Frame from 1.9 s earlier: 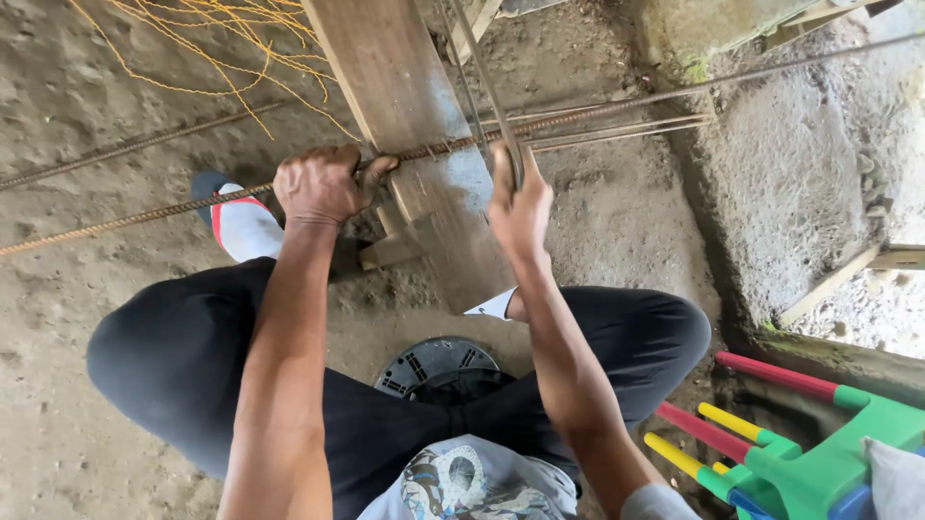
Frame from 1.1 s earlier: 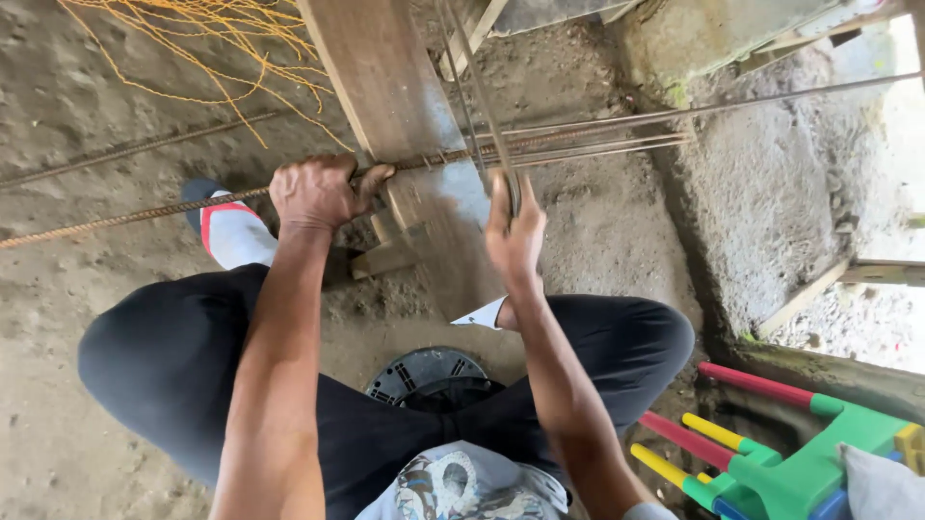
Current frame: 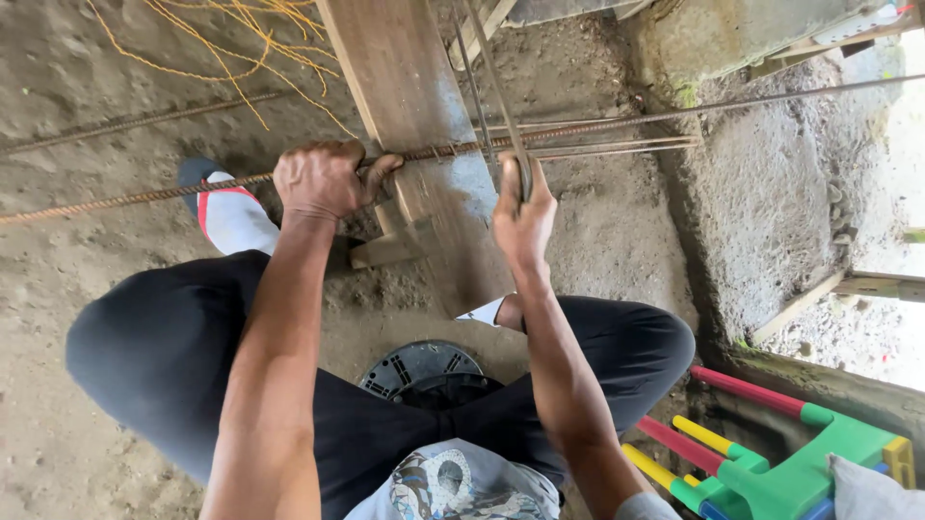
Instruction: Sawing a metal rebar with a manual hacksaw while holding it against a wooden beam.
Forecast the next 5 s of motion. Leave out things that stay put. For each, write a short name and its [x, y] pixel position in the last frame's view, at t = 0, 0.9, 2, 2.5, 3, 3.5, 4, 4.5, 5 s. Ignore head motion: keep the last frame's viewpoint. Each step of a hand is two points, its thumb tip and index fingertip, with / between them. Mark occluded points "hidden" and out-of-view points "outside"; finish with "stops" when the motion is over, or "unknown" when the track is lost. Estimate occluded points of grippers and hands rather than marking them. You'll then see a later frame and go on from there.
metal-frame hacksaw: [488, 87] [499, 149] [486, 79] [489, 84] [502, 164] [503, 162] [498, 104] [501, 77] [504, 139]
left hand: [396, 158]/[350, 167] [397, 156]/[348, 168] [393, 155]/[348, 166] [395, 153]/[349, 165] [395, 151]/[349, 164] [357, 133]/[348, 162] stops
right hand: [512, 176]/[499, 179] [519, 248]/[511, 245] [504, 170]/[494, 168] [511, 170]/[501, 172] [521, 259]/[512, 253] [520, 264]/[515, 257] [511, 195]/[504, 193] [508, 159]/[498, 150] [511, 242]/[512, 224]

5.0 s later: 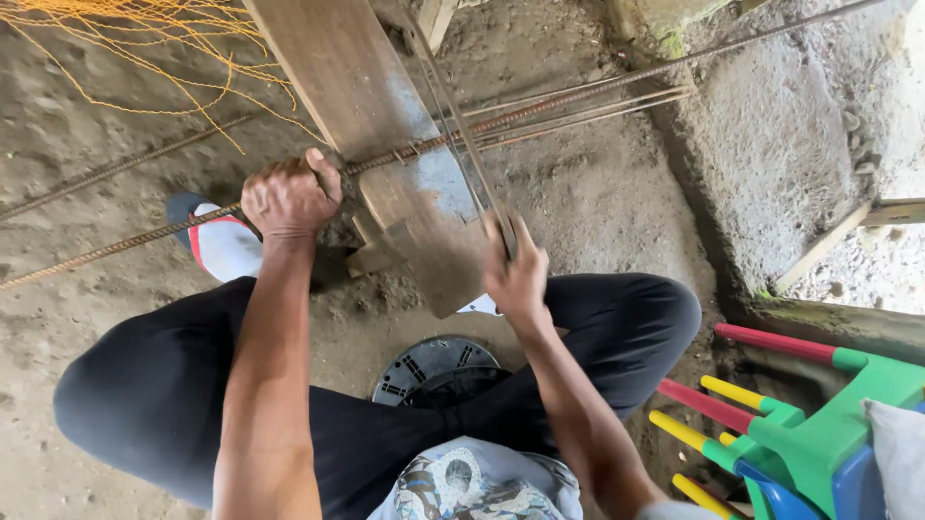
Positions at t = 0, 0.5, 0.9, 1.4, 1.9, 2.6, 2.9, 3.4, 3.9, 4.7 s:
metal-frame hacksaw: [460, 137] [480, 183] [453, 96] [443, 77] [464, 141] [439, 110] [438, 117] [423, 76] [449, 117] [445, 71]
right hand: [485, 240]/[482, 222] [507, 275]/[499, 268] [470, 186]/[472, 176] [463, 164]/[465, 153] [492, 230]/[486, 223] [471, 206]/[474, 196] [476, 210]/[471, 209] [460, 145]/[450, 149] [487, 211]/[479, 204] [468, 144]/[461, 142]

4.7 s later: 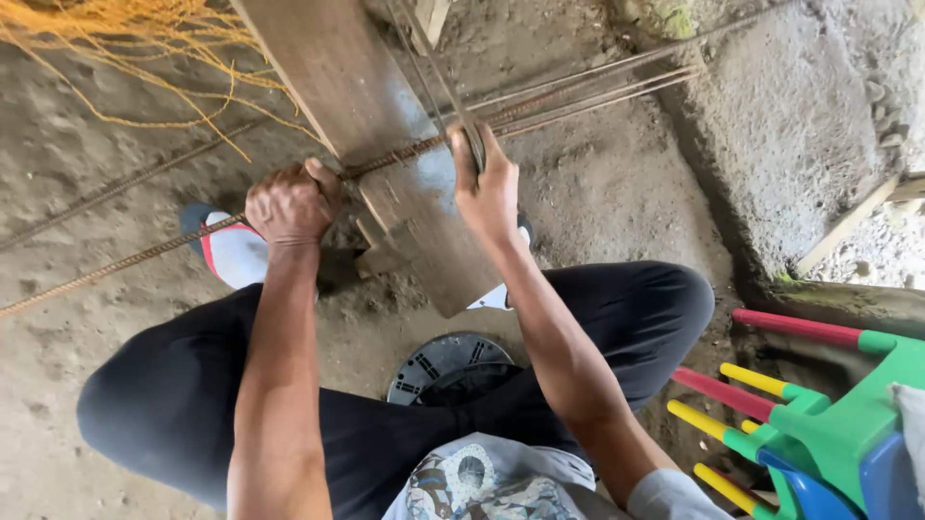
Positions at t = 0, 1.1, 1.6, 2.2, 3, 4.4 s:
metal-frame hacksaw: [437, 75] [456, 127] [475, 171] [465, 165] [474, 177] [468, 136]
left hand: [309, 164]/[310, 187] [309, 162]/[311, 186] [311, 155]/[305, 190] [343, 164]/[307, 201] [353, 169]/[314, 198] [352, 167]/[316, 197]
right hand: [463, 147]/[456, 145] [488, 216]/[485, 209] [513, 268]/[505, 261] [520, 273]/[502, 255] [522, 277]/[503, 265] [512, 225]/[493, 211]

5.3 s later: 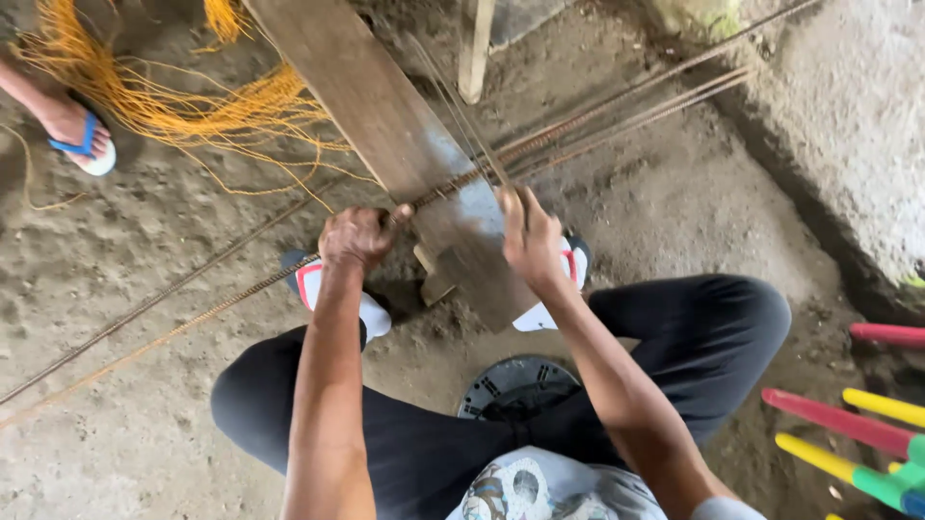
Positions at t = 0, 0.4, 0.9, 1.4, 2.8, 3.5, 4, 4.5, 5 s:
metal-frame hacksaw: [462, 127] [467, 146] [501, 215] [490, 187] [503, 207] [494, 200] [451, 116] [494, 185] [456, 106]
right hand: [509, 206]/[504, 201] [513, 219]/[502, 222] [557, 292]/[541, 289] [529, 272]/[528, 259] [559, 284]/[547, 283] [550, 271]/[537, 279] [487, 176]/[488, 180] [540, 258]/[539, 298] [504, 181]/[499, 216]

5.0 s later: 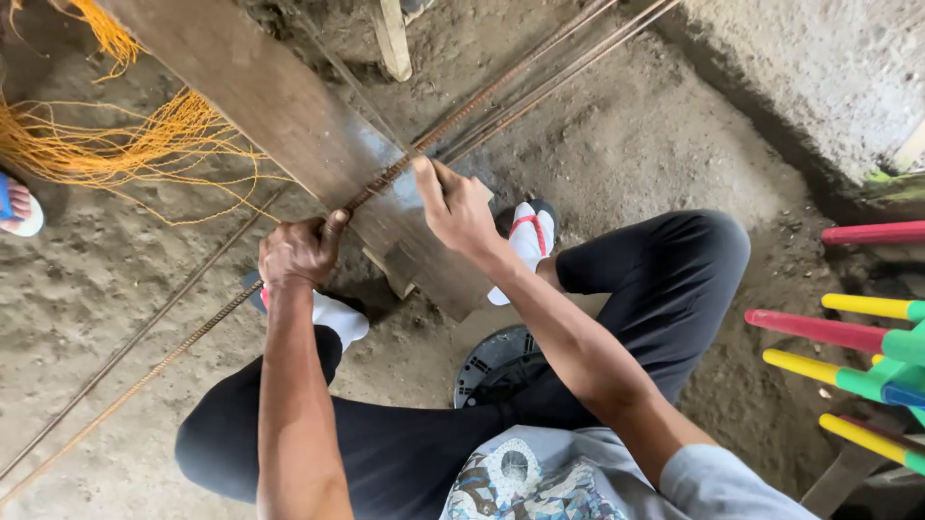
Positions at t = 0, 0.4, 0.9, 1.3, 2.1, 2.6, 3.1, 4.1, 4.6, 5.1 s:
metal-frame hacksaw: [361, 98] [424, 172] [430, 185] [366, 130] [427, 201] [369, 157] [349, 127] [428, 190] [408, 181] [364, 143]
right hand: [431, 170]/[436, 205] [486, 245]/[489, 273] [500, 261]/[513, 293] [433, 195]/[444, 231] [492, 273]/[509, 316] [440, 222]/[451, 266] [408, 179]/[420, 225] [502, 262]/[519, 297] [488, 256]/[496, 294] [440, 209]/[453, 252]

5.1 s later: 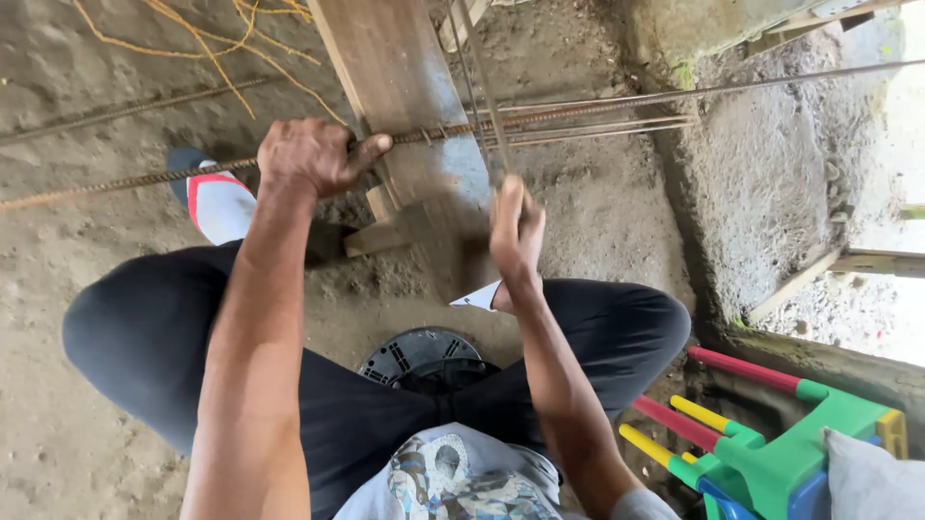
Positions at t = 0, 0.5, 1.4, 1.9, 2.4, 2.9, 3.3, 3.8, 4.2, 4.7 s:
metal-frame hacksaw: [480, 90] [475, 61] [493, 161] [484, 95] [484, 71] [496, 105] [507, 165] [499, 95] [497, 51] [505, 149]
left hand: [385, 139]/[340, 162] [374, 126]/[337, 158] [344, 119]/[329, 146] [343, 118]/[328, 145] stops
right hand: [516, 188]/[504, 233] [509, 136]/[493, 187] [527, 264]/[517, 297] [522, 191]/[511, 236] [514, 144]/[488, 174] [527, 202]/[513, 238] [538, 260]/[523, 303] [532, 198]/[516, 237] [523, 164]/[509, 204] [539, 250]/[525, 287]

